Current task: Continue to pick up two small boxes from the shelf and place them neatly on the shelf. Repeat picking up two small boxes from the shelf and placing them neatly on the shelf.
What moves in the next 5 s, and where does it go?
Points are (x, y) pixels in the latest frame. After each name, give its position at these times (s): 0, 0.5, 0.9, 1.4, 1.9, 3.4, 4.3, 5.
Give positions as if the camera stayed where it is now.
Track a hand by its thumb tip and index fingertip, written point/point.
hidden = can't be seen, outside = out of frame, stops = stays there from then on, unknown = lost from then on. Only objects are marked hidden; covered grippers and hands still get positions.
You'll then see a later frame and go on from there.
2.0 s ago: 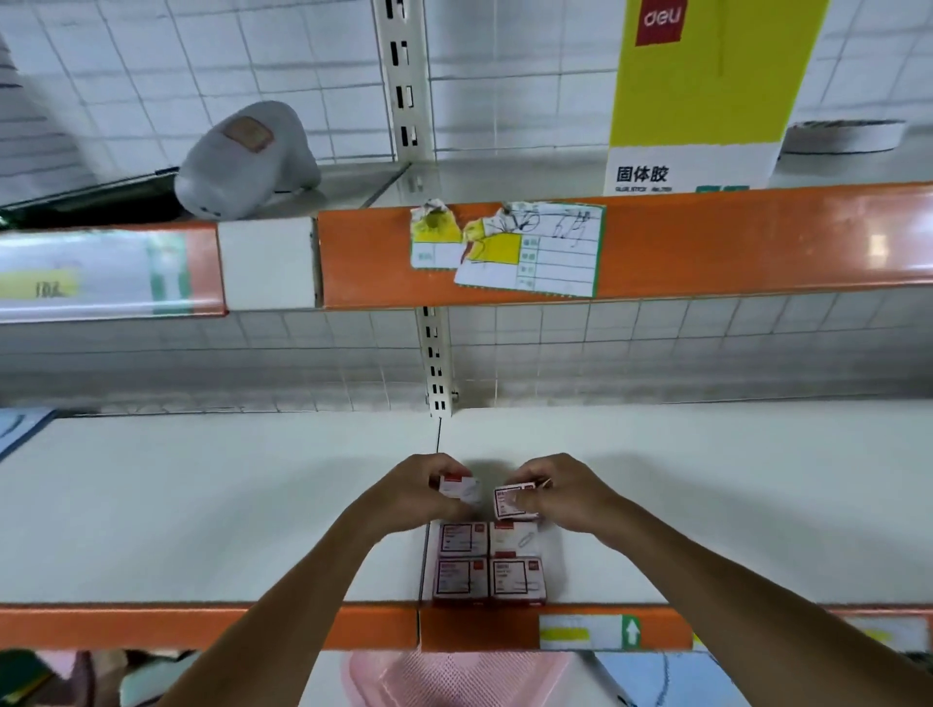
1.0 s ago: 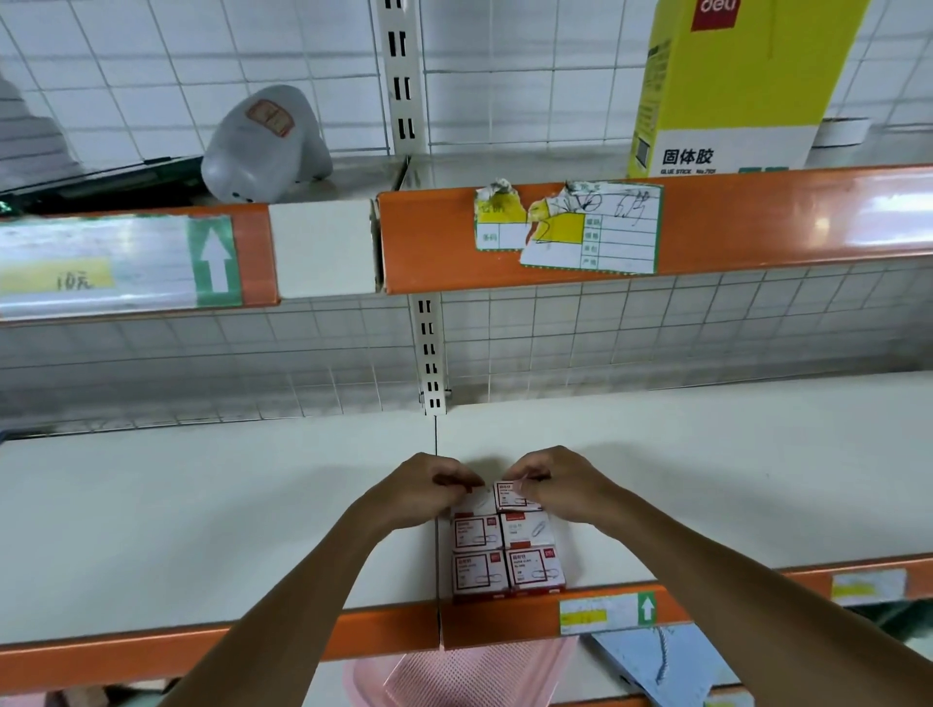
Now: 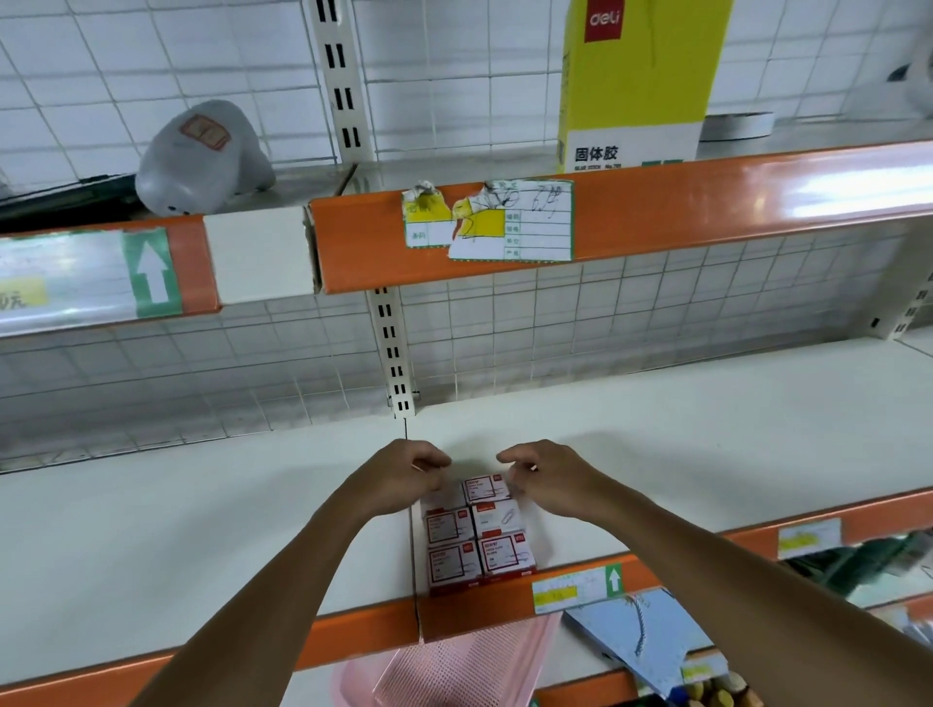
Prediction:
left hand: (443, 471)/(452, 459) (641, 435)/(655, 431) outside outside outside outside outside outside/(929, 413)
right hand: (517, 463)/(498, 451) (674, 467)/(660, 454) outside outside outside outside outside outside

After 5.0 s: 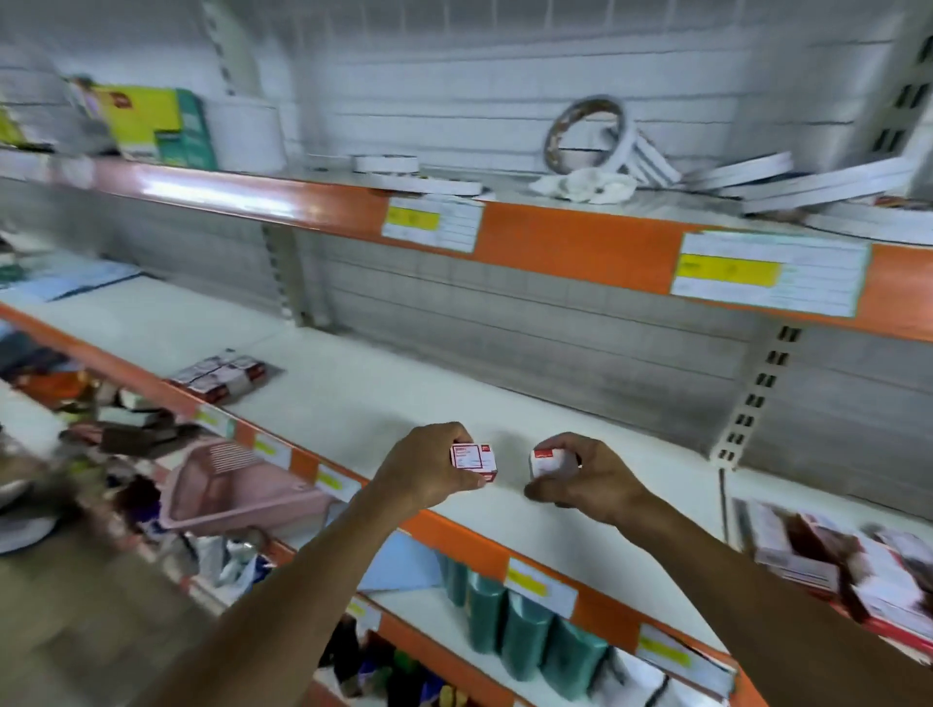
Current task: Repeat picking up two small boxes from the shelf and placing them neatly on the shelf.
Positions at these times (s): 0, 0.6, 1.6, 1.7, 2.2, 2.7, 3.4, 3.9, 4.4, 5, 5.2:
small red and white box: (472, 459) (254, 450) (166, 345) (178, 339) (218, 321) (239, 331) (236, 338) stops
small red and white box: (550, 464) (338, 430) (248, 332) (251, 327) (249, 324) (249, 329) (241, 336) stops
left hand: (486, 482)/(470, 454) (273, 469)/(263, 443) (183, 357)/(175, 347) (193, 350)/(189, 338) (229, 337)/(235, 323) (246, 347)/(260, 338) (248, 339)/(263, 342) (249, 338)/(261, 343) (250, 337)/(261, 343) (301, 339)/(308, 346) (330, 367)/(338, 376)
right hand: (529, 499)/(536, 464) (315, 450)/(335, 432) (240, 346)/(254, 337) (245, 340)/(260, 332) (249, 338)/(269, 332) (250, 344)/(273, 339) (260, 347)/(261, 343) (258, 347)/(264, 344) (263, 344)/(260, 342) (298, 354)/(297, 360) (326, 383)/(326, 392)

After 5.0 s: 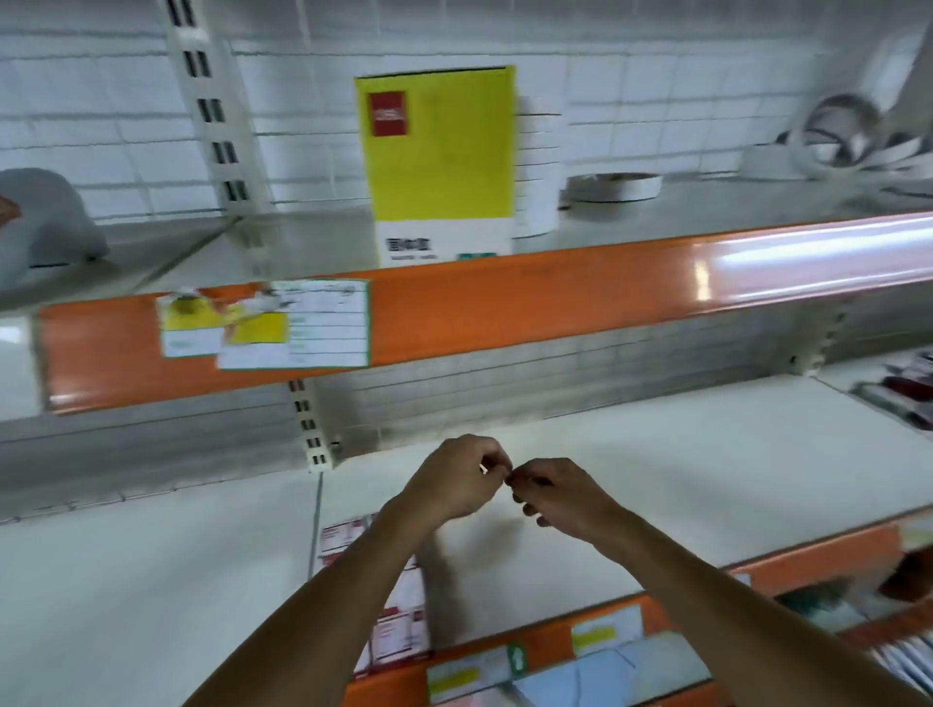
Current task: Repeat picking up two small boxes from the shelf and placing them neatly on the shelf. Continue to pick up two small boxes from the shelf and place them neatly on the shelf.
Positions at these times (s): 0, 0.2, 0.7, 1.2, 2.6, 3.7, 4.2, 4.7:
left hand: (502, 464)/(512, 468) (627, 470)/(635, 476) outside outside outside outside outside outside
right hand: (517, 486)/(508, 496) (641, 492)/(631, 504) outside outside outside outside outside outside

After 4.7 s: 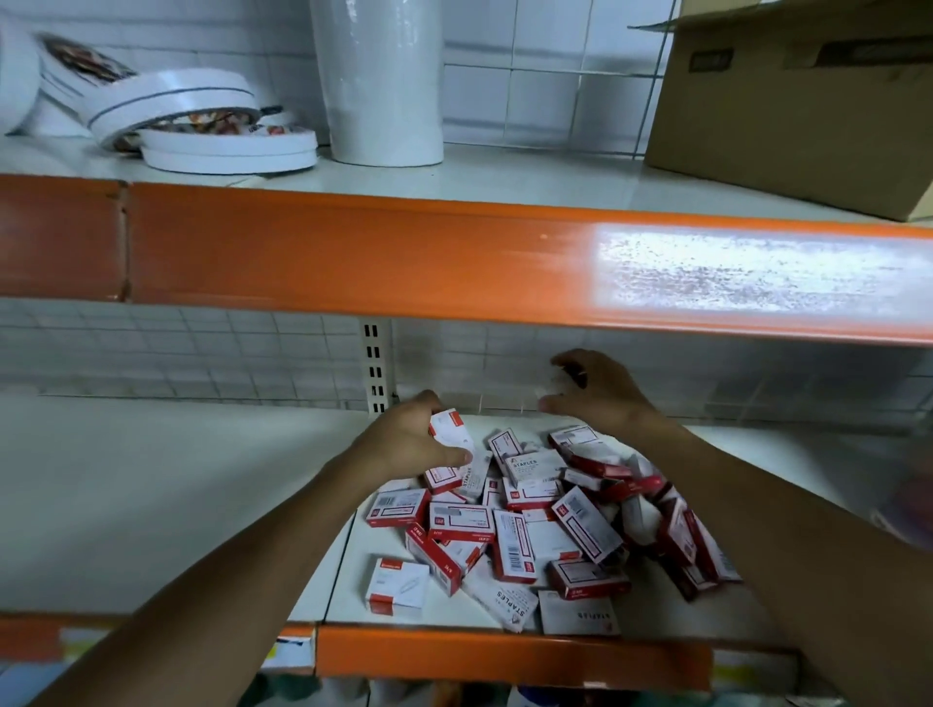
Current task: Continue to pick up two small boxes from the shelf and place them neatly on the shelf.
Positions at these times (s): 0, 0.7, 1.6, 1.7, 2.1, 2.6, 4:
small red and white box: (450, 431) (248, 463) outside outside outside outside outside
small red and white box: (571, 382) (332, 440) outside outside outside outside outside
left hand: (471, 458)/(450, 420) (290, 479)/(256, 449) outside outside outside outside outside
right hand: (538, 406)/(551, 364) (326, 481)/(313, 431) outside outside outside outside outside

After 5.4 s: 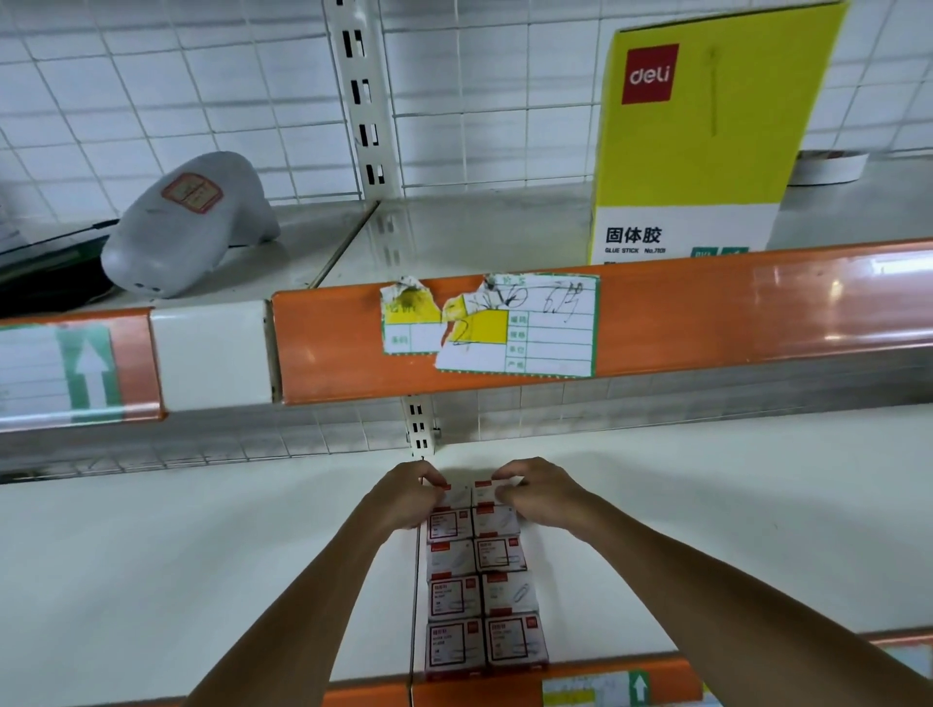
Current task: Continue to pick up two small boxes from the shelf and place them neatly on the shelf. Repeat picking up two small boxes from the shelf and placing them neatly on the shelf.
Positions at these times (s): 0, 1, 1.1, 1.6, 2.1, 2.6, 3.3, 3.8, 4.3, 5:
left hand: (443, 490)/(445, 486) (747, 522)/(739, 484) (840, 559)/(829, 520) outside outside outside outside outside outside outside
right hand: (500, 489)/(491, 473) (738, 549)/(736, 543) (835, 583)/(825, 570) outside outside outside outside outside outside outside

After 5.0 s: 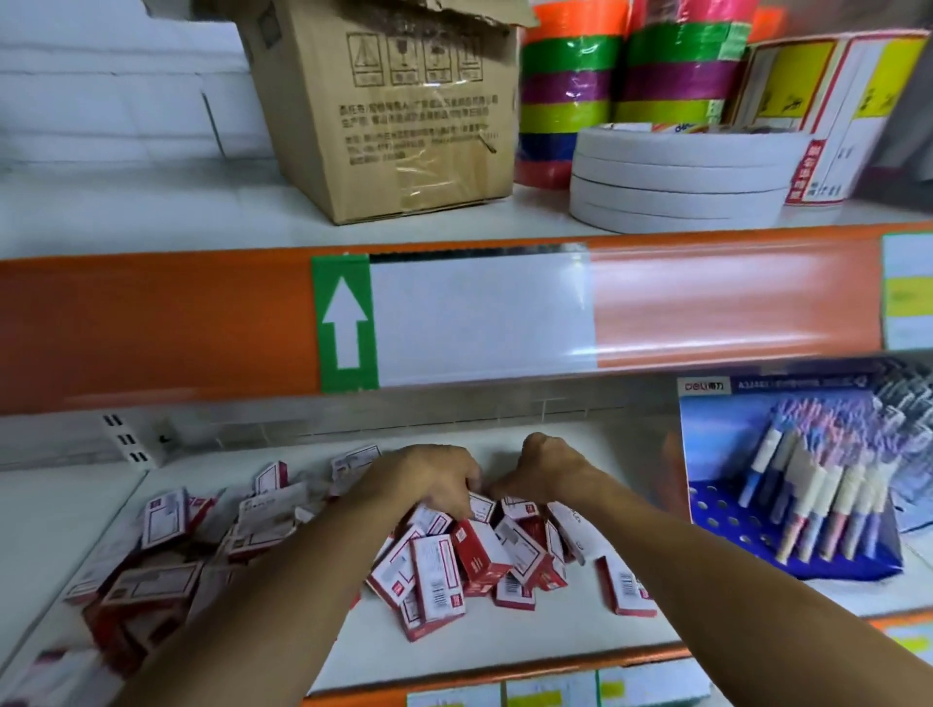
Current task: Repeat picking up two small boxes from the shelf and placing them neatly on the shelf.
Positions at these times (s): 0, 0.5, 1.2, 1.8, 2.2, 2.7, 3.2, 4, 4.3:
small red and white box: (477, 507) (477, 446) (362, 446) (2, 604) outside hidden hidden outside outside
small red and white box: (518, 507) (521, 443) (448, 447) (150, 534) outside outside outside outside outside
left hand: (469, 522)/(478, 495) (487, 471)/(484, 436) (372, 428)/(363, 423) outside/(4, 592) outside unknown
right hand: (486, 493)/(523, 473) (496, 425)/(513, 437) (428, 460)/(433, 429) (106, 577)/(125, 525) outside outside outside outside outside

